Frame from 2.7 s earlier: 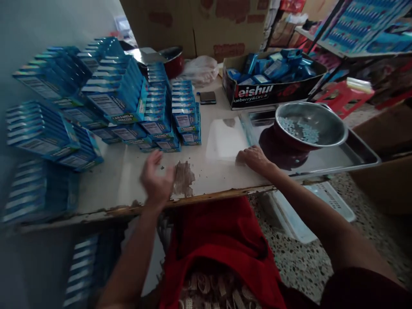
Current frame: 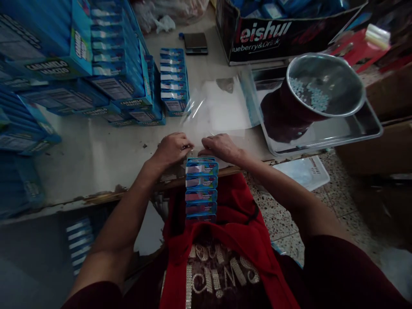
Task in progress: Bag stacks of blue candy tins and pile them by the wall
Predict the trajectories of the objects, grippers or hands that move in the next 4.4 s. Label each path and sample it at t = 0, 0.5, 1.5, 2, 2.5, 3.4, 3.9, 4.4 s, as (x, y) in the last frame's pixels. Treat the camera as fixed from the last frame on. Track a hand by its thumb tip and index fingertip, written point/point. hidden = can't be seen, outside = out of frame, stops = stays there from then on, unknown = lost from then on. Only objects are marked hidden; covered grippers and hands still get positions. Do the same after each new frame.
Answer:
stack of blue candy tins: (202, 189) (202, 189) (202, 189) (202, 189) (202, 189) (212, 195) (204, 196) (201, 194)
clear plastic bag: (203, 118) (205, 133) (191, 136) (190, 137) (188, 137) (207, 169) (207, 193) (203, 193)
left hand: (192, 147)/(194, 148) (189, 151)/(189, 154) (176, 170)/(175, 175) (175, 173)/(177, 174) (177, 173)/(177, 177) (195, 206)/(195, 206) (196, 238)/(197, 231) (200, 224)/(198, 199)
right hand: (200, 152)/(206, 148) (218, 157)/(215, 158) (217, 174)/(211, 172) (215, 177)/(211, 176) (215, 177)/(211, 177) (238, 210)/(238, 215) (243, 239)/(240, 237) (232, 222)/(234, 222)

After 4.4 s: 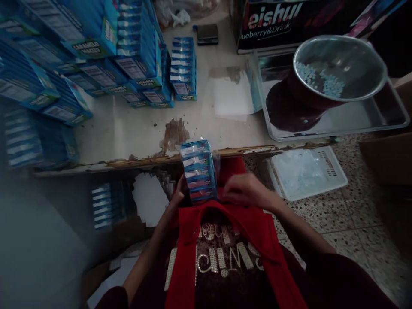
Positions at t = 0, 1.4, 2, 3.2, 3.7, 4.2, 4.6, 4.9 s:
stack of blue candy tins: (199, 171) (197, 135) (200, 138) outside (15, 140) (44, 126) stops
stack of blue candy tins: (184, 69) (184, 69) (184, 69) (184, 69) (184, 69) (184, 69) (184, 65) (186, 85)
clear plastic bag: (199, 167) (196, 136) (198, 138) outside (12, 140) (44, 126) stops
left hand: (193, 190)/(195, 175) (201, 172)/(174, 145) (197, 171)/(177, 154) outside unknown
right hand: (221, 189)/(223, 191) (206, 171)/(213, 144) (211, 168)/(212, 154) (33, 176)/(62, 146) (140, 169)/(148, 164) (234, 119)/(229, 113) (239, 112)/(236, 113) (231, 110)/(226, 111)

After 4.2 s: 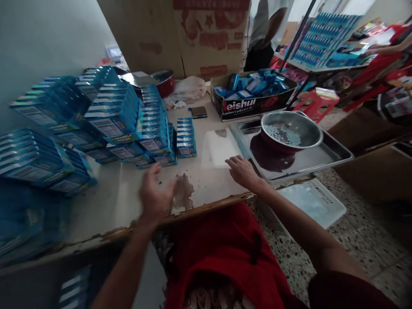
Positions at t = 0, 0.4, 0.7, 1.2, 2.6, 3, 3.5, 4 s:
stack of blue candy tins: (186, 137) (187, 135) (193, 150) (190, 206) (205, 217) stops
clear plastic bag: (219, 149) (219, 149) (219, 149) (217, 146) (193, 161) (196, 165) (194, 163) (192, 163)
right hand: (232, 169)/(226, 164) (233, 162)/(230, 162) (227, 161)/(223, 162) (224, 163)/(231, 162) (198, 186)/(202, 182) (207, 186)/(208, 187) (213, 183)/(212, 186) (214, 198)/(210, 197)

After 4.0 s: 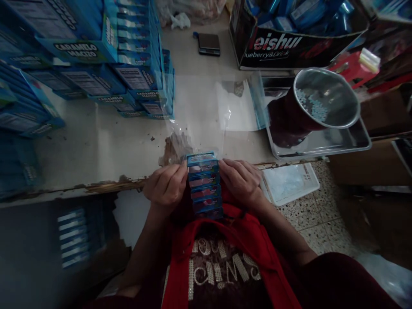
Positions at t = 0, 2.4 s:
stack of blue candy tins: (205, 185) (212, 171)
clear plastic bag: (196, 122) (211, 170)
left hand: (184, 170)/(188, 166) (205, 200)/(207, 187)
right hand: (220, 170)/(215, 167) (220, 199)/(222, 178)

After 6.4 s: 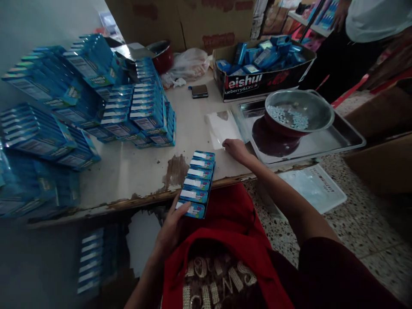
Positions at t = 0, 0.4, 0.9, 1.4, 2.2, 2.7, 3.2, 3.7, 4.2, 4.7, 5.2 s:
stack of blue candy tins: (196, 185) (206, 199) (207, 200) (207, 200) (207, 200) (207, 200) (207, 200) (207, 200) (207, 200) (207, 200) (209, 203)
clear plastic bag: (220, 130) (202, 128) (198, 137) (201, 145) (196, 152) (196, 156) (194, 159) (198, 160) (199, 154) (209, 157) (209, 175)
left hand: (189, 203)/(189, 191) (200, 228)/(198, 204) (197, 156)/(197, 154) (193, 160)/(194, 164) (185, 168)/(187, 172) (188, 174)/(185, 176) (186, 179)/(188, 180) (195, 190)/(195, 194) (193, 189)/(194, 191) (194, 185)/(194, 190) (201, 206)/(198, 213)
right hand: (224, 146)/(223, 146) (209, 154)/(210, 154) (206, 159)/(205, 159) (214, 161)/(213, 162) (217, 168)/(215, 172) (218, 171)/(217, 173) (217, 175)/(212, 176) (228, 190)/(221, 192) (224, 183)/(222, 182) (224, 185)/(222, 188) (228, 206)/(233, 215)

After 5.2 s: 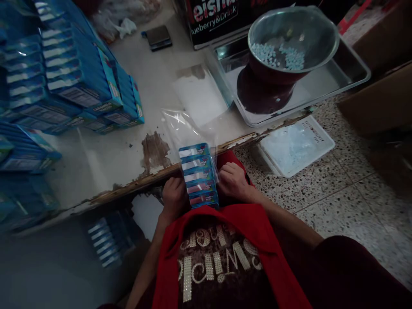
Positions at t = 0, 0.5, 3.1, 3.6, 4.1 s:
clear plastic bag: (191, 148) (195, 164) hidden hidden hidden
right hand: (217, 176)/(222, 183) (219, 195)/(218, 193) unknown

